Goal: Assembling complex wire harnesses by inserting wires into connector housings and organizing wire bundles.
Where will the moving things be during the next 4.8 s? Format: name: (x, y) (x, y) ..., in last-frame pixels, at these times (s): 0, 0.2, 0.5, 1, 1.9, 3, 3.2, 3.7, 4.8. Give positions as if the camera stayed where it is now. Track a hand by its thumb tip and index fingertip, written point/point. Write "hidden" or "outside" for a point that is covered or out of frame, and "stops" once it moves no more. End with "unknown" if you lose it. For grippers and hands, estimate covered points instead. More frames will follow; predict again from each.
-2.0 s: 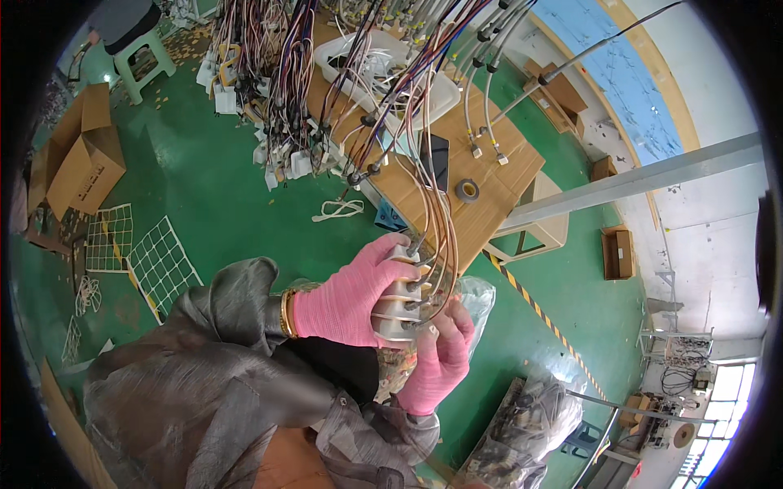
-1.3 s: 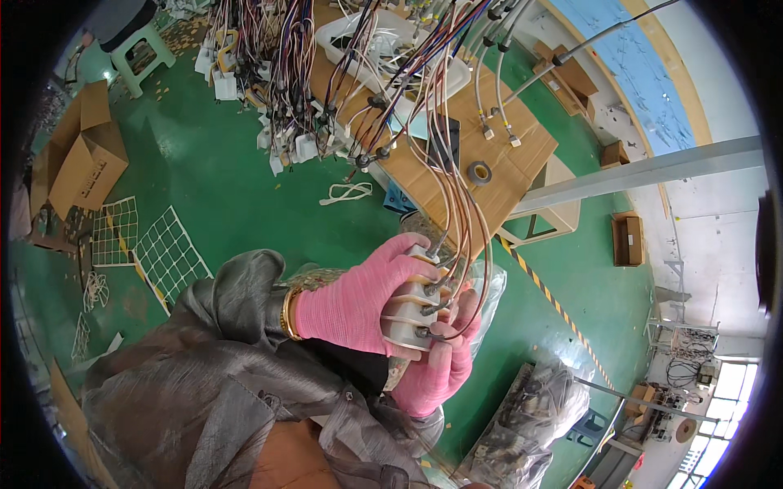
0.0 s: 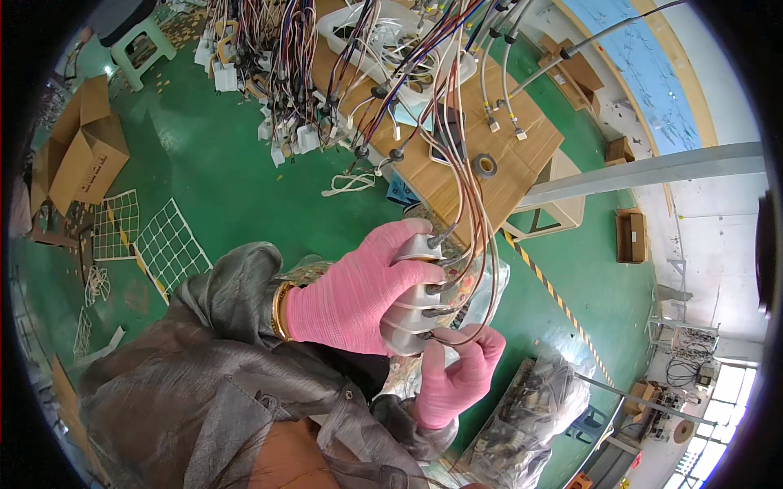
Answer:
bundle of multicolored wire harnesses with white housings: (420, 297) (418, 299) (413, 301) (413, 307) (418, 304) (411, 312) (415, 299) (419, 289) (411, 289)
left hand: (414, 345)/(440, 274) (408, 345)/(439, 271) (398, 347)/(435, 277) (389, 354)/(437, 291) (401, 356)/(443, 280) (393, 363)/(437, 290) (402, 349)/(440, 273) (407, 354)/(440, 256) (398, 333)/(437, 268)
right hand: (426, 346)/(440, 335) (418, 346)/(436, 332) (419, 346)/(423, 336) (411, 343)/(416, 334) (444, 354)/(446, 345) (416, 354)/(411, 350) (420, 345)/(428, 332) (415, 337)/(437, 335) (414, 335)/(414, 327)

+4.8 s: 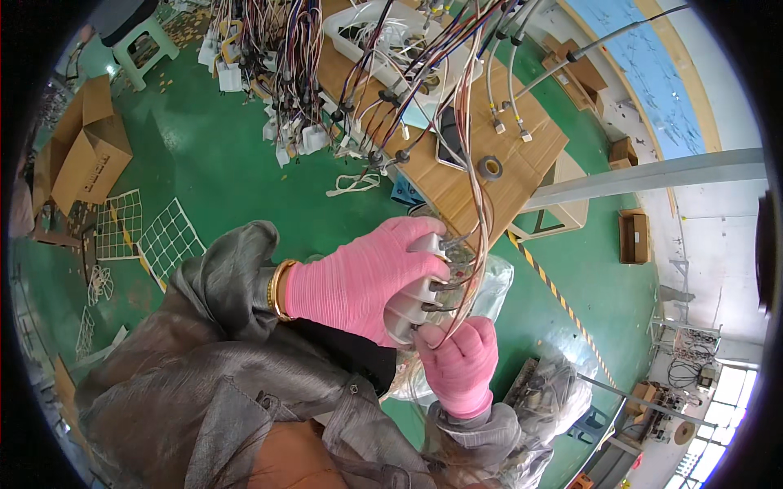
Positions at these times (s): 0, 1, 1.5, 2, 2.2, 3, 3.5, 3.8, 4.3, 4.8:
bundle of multicolored wire harnesses with white housings: (420, 292) (403, 306) (421, 295) (431, 286) (431, 289) (428, 289) (420, 291) (419, 289) (419, 281) (415, 274)
left hand: (406, 336)/(446, 272) (377, 354)/(424, 300) (410, 343)/(444, 266) (420, 326)/(453, 263) (419, 319)/(453, 265) (422, 335)/(450, 268) (408, 345)/(442, 266) (414, 341)/(439, 265) (411, 314)/(437, 259) (412, 314)/(435, 245)
right hand: (422, 337)/(422, 330) (402, 345)/(396, 337) (431, 338)/(453, 319) (427, 329)/(447, 321) (428, 323)/(441, 319) (428, 333)/(442, 330) (438, 326)/(440, 319) (440, 331)/(451, 325) (422, 316)/(433, 316) (436, 321)/(445, 304)

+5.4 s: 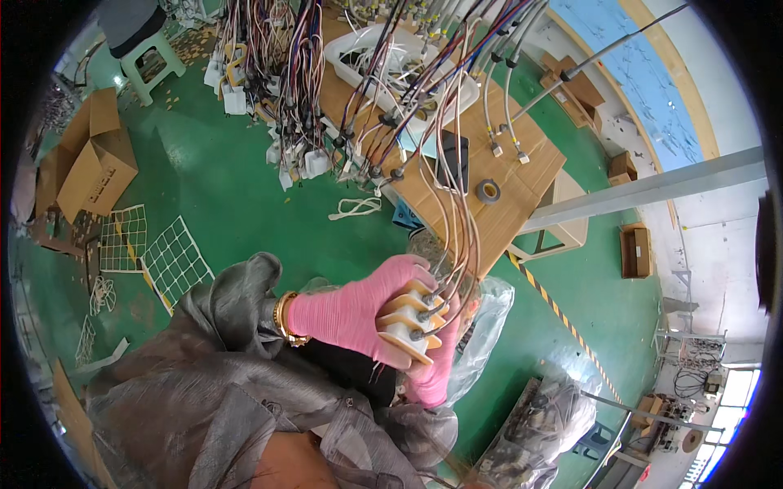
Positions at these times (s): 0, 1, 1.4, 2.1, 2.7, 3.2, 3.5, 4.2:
bundle of multicolored wire harnesses with white housings: (414, 320) (98, 101) hidden hidden (690, 247) (659, 319) (649, 353) (531, 348)
right hand: (420, 369)/(437, 286) (392, 282)/(393, 258) outside unknown

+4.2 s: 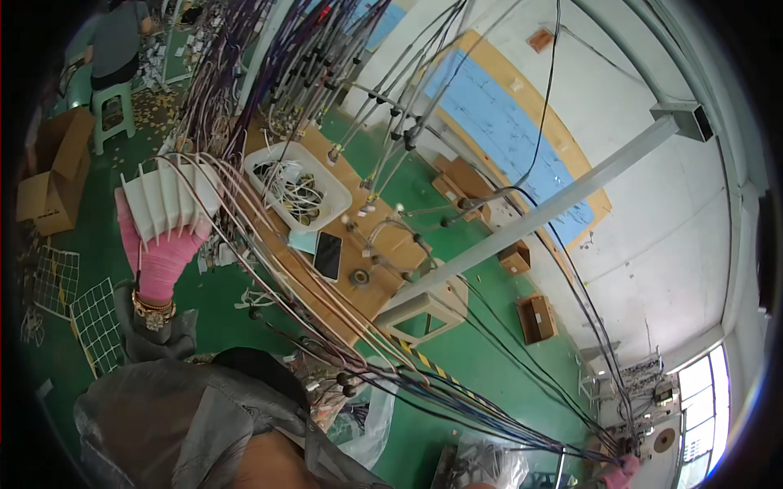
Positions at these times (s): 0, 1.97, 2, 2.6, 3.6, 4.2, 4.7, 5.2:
bundle of multicolored wire harnesses with white housings: (373, 370) (236, 380) (234, 381) (206, 361) (226, 350) (252, 391) (257, 382) (296, 328)
left hand: (125, 203)/(163, 165) (192, 201)/(226, 216) (189, 202)/(240, 232) (123, 179)/(160, 195) (119, 240)/(173, 260) (139, 281)/(144, 271) (232, 313)/(223, 318) (306, 328)/(316, 337)
right hand: (617, 458)/(616, 461) outside outside (300, 349)/(287, 351) (209, 348)/(195, 346) (280, 325)/(268, 331) (263, 333)/(259, 341) (283, 350)/(282, 352)

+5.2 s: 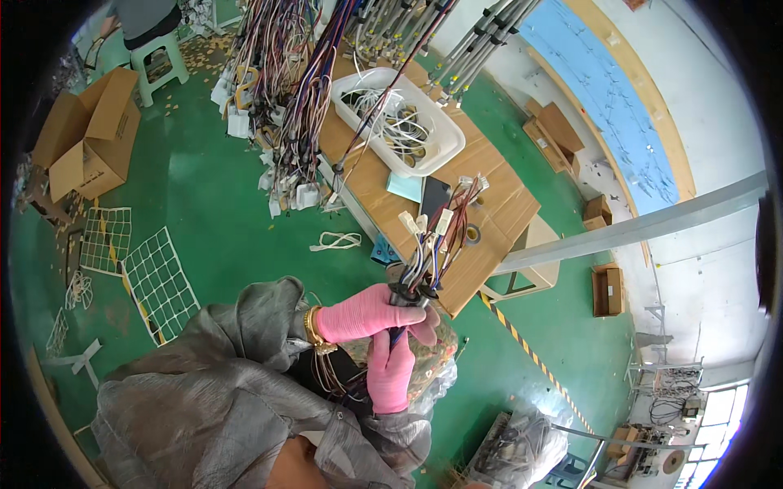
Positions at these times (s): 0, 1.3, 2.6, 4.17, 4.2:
bundle of multicolored wire harnesses with white housings: (404, 306) (427, 317) (398, 357) stops
left hand: (425, 315)/(431, 320) (431, 332)/(437, 317) (383, 361)/(383, 363) (379, 364)/(389, 360) (380, 364)/(390, 360)
right hand: (382, 329)/(379, 329) (406, 344)/(409, 328) (436, 385)/(447, 313) (488, 357)/(489, 340) (486, 357)/(489, 340)

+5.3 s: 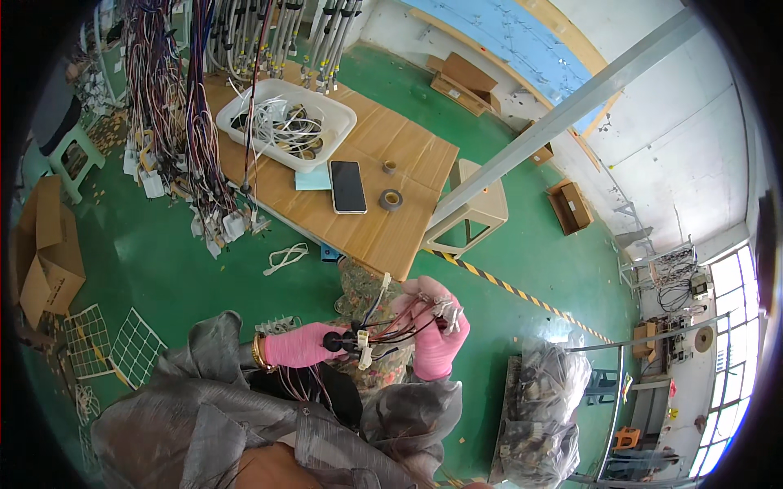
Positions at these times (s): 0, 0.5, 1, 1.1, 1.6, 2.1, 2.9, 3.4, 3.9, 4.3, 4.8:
bundle of multicolored wire harnesses with white housings: (354, 341) (356, 341) (357, 341) (357, 340) (356, 341) (353, 339) (368, 316) (364, 350) (395, 389) (423, 355) (364, 333)
left hand: (346, 353)/(350, 349) (348, 352)/(351, 348) (347, 352)/(353, 347) (346, 352)/(351, 349) (347, 352)/(352, 347) (343, 349)/(352, 342) (364, 228)/(362, 255) (344, 217)/(324, 239) (415, 349)/(414, 345) (407, 334)/(386, 351) (161, 105)/(168, 87)
right hand: (414, 305)/(423, 281) (439, 306)/(436, 283) (436, 292)/(444, 273) (432, 293)/(440, 278) (450, 293)/(437, 286) (430, 295)/(427, 275) (383, 413)/(342, 406) (454, 414)/(443, 406) (491, 383)/(463, 408) (493, 370)/(477, 385) (473, 431)/(474, 433)

